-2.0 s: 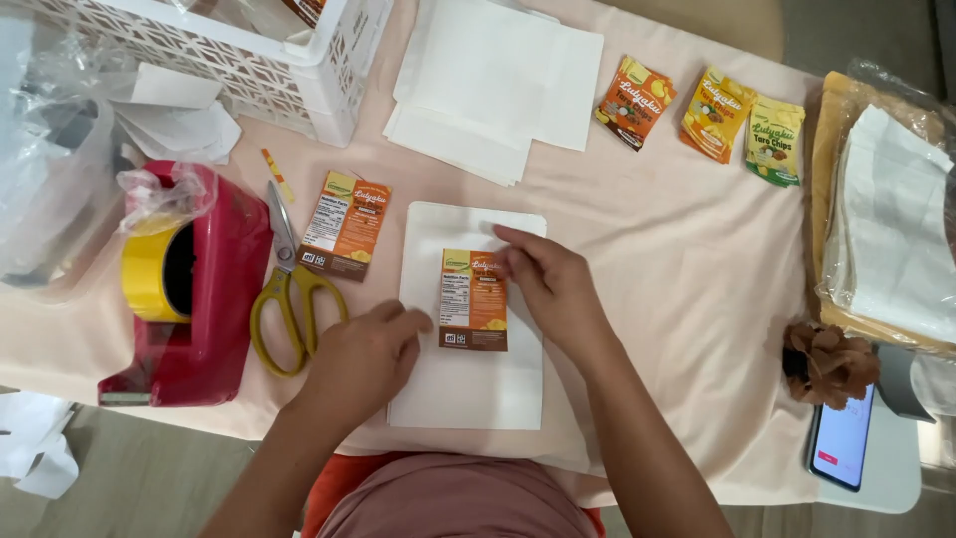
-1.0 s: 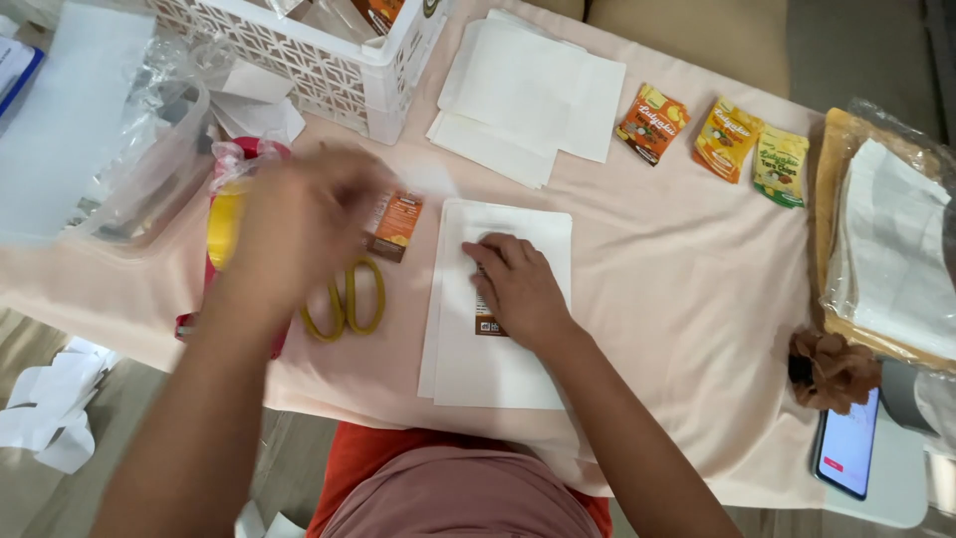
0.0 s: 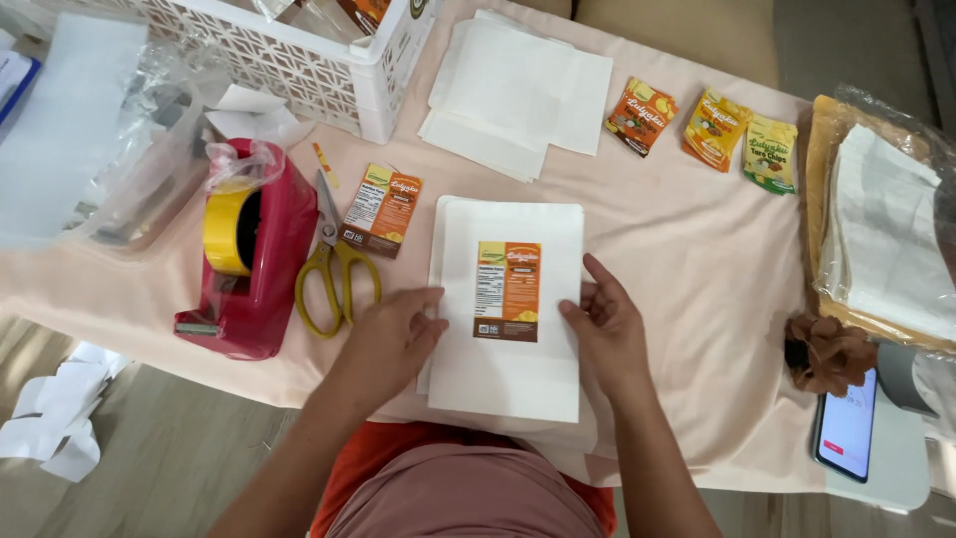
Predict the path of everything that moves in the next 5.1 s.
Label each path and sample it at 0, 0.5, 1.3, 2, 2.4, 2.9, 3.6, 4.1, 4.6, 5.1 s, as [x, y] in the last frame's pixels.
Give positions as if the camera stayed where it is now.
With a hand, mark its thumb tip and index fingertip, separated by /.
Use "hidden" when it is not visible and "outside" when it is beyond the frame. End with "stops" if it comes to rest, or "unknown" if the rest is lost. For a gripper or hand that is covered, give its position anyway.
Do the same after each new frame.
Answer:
white paper pouch: [508, 309] [683, 315] stops
orange nutrition label sticker: [506, 291] [681, 299] stops
orange nutrition label sticker: [381, 211] [393, 202] [529, 345] [564, 395] [564, 397] [566, 396] [570, 389] [574, 389] [552, 346] [531, 339]
left hand: [439, 324]/[439, 296] [405, 222]/[365, 184] [509, 336]/[508, 259] [530, 366]/[538, 365] [530, 369]/[536, 372] [537, 368]/[538, 372] [526, 373]/[535, 377] [529, 368]/[536, 377] [534, 357]/[527, 364] [493, 337]/[501, 346]
right hand: [563, 306]/[590, 259] [740, 306]/[774, 279] [540, 311]/[547, 277] [535, 362]/[541, 352] [538, 363]/[544, 355] [539, 363]/[546, 354] [548, 366]/[544, 361] [546, 367]/[545, 360] [542, 355]/[592, 288] [540, 345]/[547, 313]

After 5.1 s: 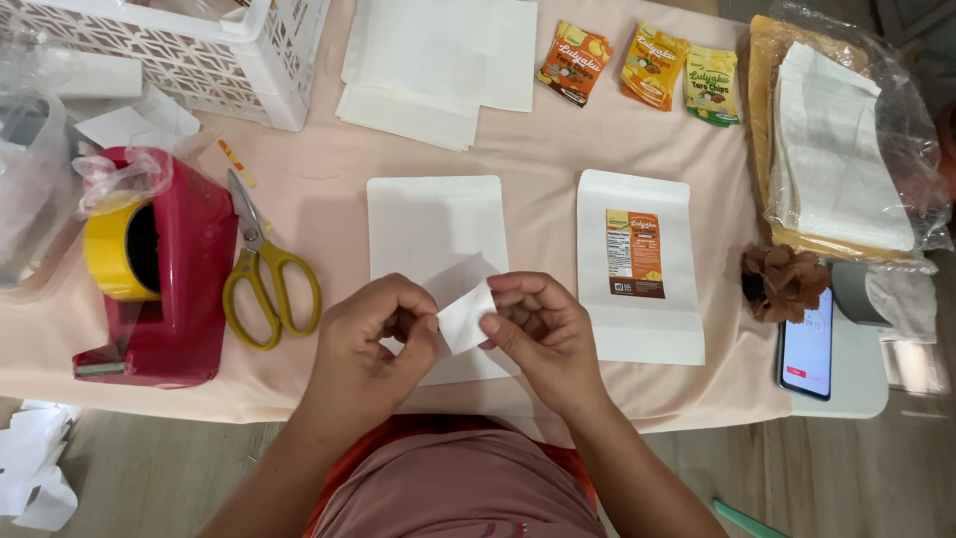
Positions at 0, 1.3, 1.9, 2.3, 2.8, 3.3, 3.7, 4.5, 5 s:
orange nutrition label sticker: [468, 318] [469, 292] [457, 322] [445, 269] [440, 254] stops
left hand: [426, 322]/[435, 331] [473, 335]/[450, 279] [446, 317]/[449, 307] [420, 256]/[418, 240] [411, 247]/[411, 237] [410, 251]/[415, 241] [411, 250]/[415, 240] [416, 257]/[430, 235] [418, 254]/[433, 220]
right hand: [486, 321]/[490, 286] [482, 318]/[487, 262] [461, 320]/[469, 302] [458, 260]/[461, 248] [453, 235]/[459, 228] [456, 240]/[454, 232] [457, 240]/[452, 233] [460, 243]/[448, 230] [459, 243]/[447, 217]

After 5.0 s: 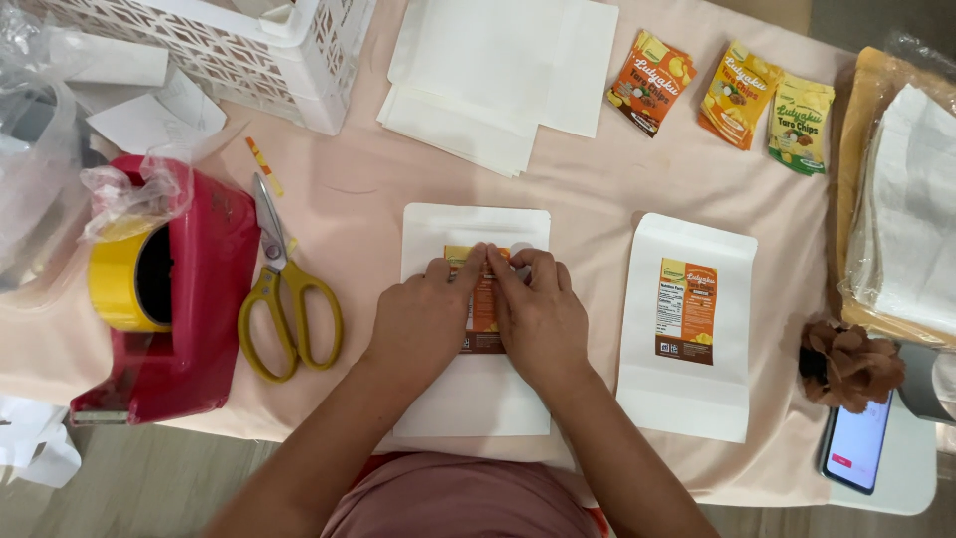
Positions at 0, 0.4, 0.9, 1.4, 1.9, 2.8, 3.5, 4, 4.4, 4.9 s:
white paper pouch: [686, 326] [686, 326] [686, 326] [686, 326] [686, 326] [686, 326] [686, 326] [686, 326] [634, 325] [560, 324]
white paper pouch: [475, 321] [475, 321] [475, 321] [475, 321] [475, 321] [475, 321] [512, 334] [667, 333] [624, 340] [557, 335]
orange nutrition label sticker: [478, 300] [477, 301] [477, 301] [481, 302] [476, 284] [472, 302] [519, 316] [671, 315] [639, 324] hidden
white sticker backing paper: hidden hidden hidden hidden [492, 336] [143, 84] [168, 93] stops
left hand: [455, 292]/[475, 254] [431, 298]/[450, 251] [424, 294]/[442, 254] [424, 353]/[441, 338] [457, 365]/[459, 369] [50, 143]/[59, 100] [434, 381]/[427, 325] [463, 377]/[468, 335] [475, 388]/[484, 358] [449, 390]/[483, 364]
right hand: [501, 286]/[491, 256] [498, 287]/[483, 254] [506, 291]/[505, 251] [484, 251]/[451, 246] [479, 246]/[455, 243] [438, 353]/[433, 282] [554, 351]/[590, 286] [689, 347]/[760, 311] [680, 360]/[738, 304] [643, 343]/[739, 276]

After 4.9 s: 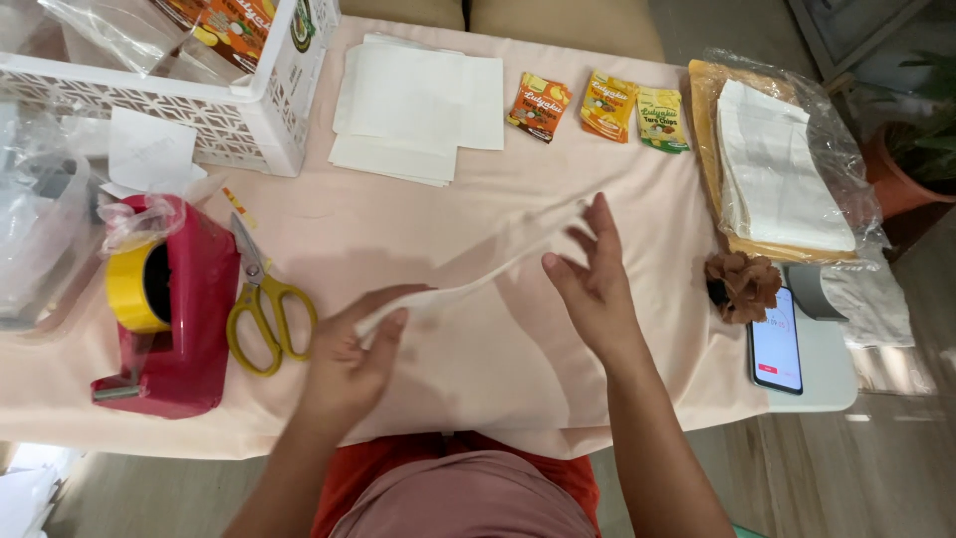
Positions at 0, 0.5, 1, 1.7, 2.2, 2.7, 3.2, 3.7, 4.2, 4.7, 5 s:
white paper pouch: [499, 289] [424, 294] [456, 336] [701, 226] [666, 248] [657, 251] stops
white paper pouch: [485, 273] [423, 282] hidden hidden hidden hidden hidden hidden hidden hidden hidden
brown flower hair clip: [741, 285] [741, 285] [741, 285] [741, 285] [741, 285] [782, 290] [759, 273] hidden hidden hidden hidden
left hand: [399, 311]/[423, 288] [366, 311]/[353, 283] [389, 388]/[414, 297] [453, 324]/[451, 272] [420, 321]/[423, 285] [423, 328]/[427, 294] [426, 327]/[435, 306] [428, 329]/[435, 306] [425, 329]/[435, 309] [424, 333]/[436, 314] [420, 335]/[432, 315]
right hand: [548, 263]/[607, 202] [521, 288]/[525, 238] [544, 283]/[537, 254] [758, 221]/[772, 180] [731, 242]/[710, 201] [713, 253]/[719, 224] [741, 269]/[737, 252] outside unknown

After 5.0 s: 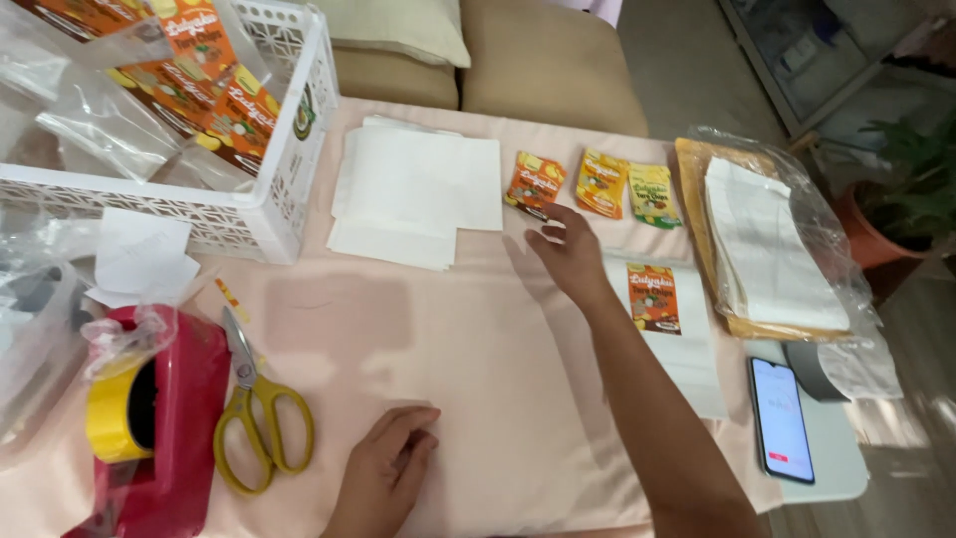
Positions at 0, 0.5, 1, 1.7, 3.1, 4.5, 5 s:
bunch of blank white pouches: [426, 179] [424, 177] [450, 256] [455, 345] [532, 449] [532, 439] [533, 438]
left hand: [426, 441]/[437, 417] [425, 437]/[437, 415] [374, 383]/[389, 331] [405, 448]/[410, 434] outside/[537, 451] [554, 536]/[538, 469] outside/[543, 479]
right hand: [529, 232]/[546, 207] [470, 219]/[508, 186] [486, 319]/[505, 259] [504, 408]/[545, 342] [558, 342]/[531, 347] [553, 381]/[533, 370] [564, 388]/[546, 370]

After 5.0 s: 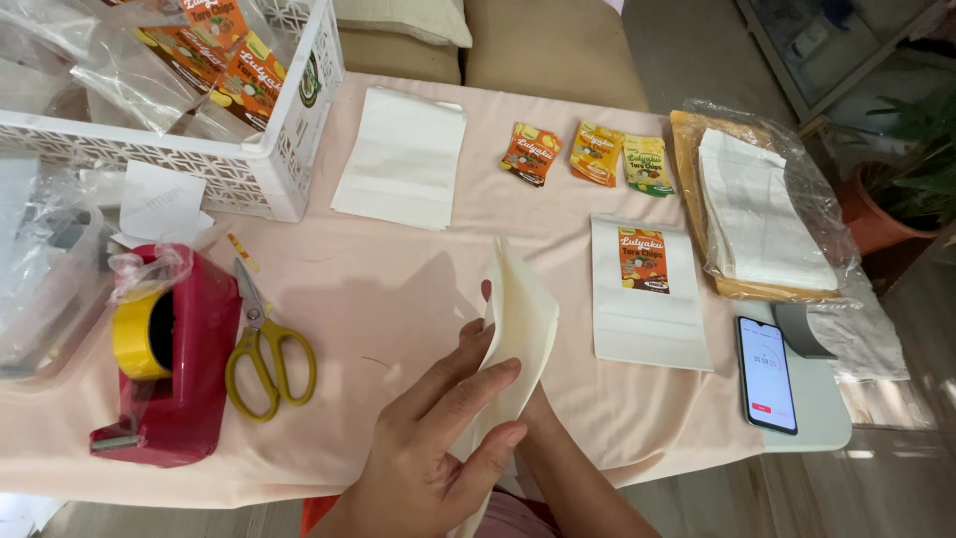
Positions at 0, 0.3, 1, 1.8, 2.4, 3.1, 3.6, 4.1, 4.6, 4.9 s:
bunch of blank white pouches: [515, 366] [504, 366] [483, 347] [488, 336] [487, 339] [475, 285] [463, 289] [457, 290] [455, 321] [456, 318]
left hand: [513, 424]/[511, 368] [514, 411]/[510, 364] [494, 397]/[497, 360] [487, 396]/[490, 356] [482, 396]/[487, 360] [410, 323]/[374, 258] [420, 347]/[412, 307] [413, 321]/[410, 294] [419, 350]/[382, 294] [419, 350]/[396, 304]
right hand: [554, 342]/[539, 328] [546, 347]/[533, 328] [560, 357]/[553, 330] [535, 363]/[533, 324] [484, 356]/[495, 295] [528, 313]/[554, 265] [511, 341]/[515, 305] [511, 336]/[511, 301] [620, 182]/[629, 168] [592, 155]/[618, 179]

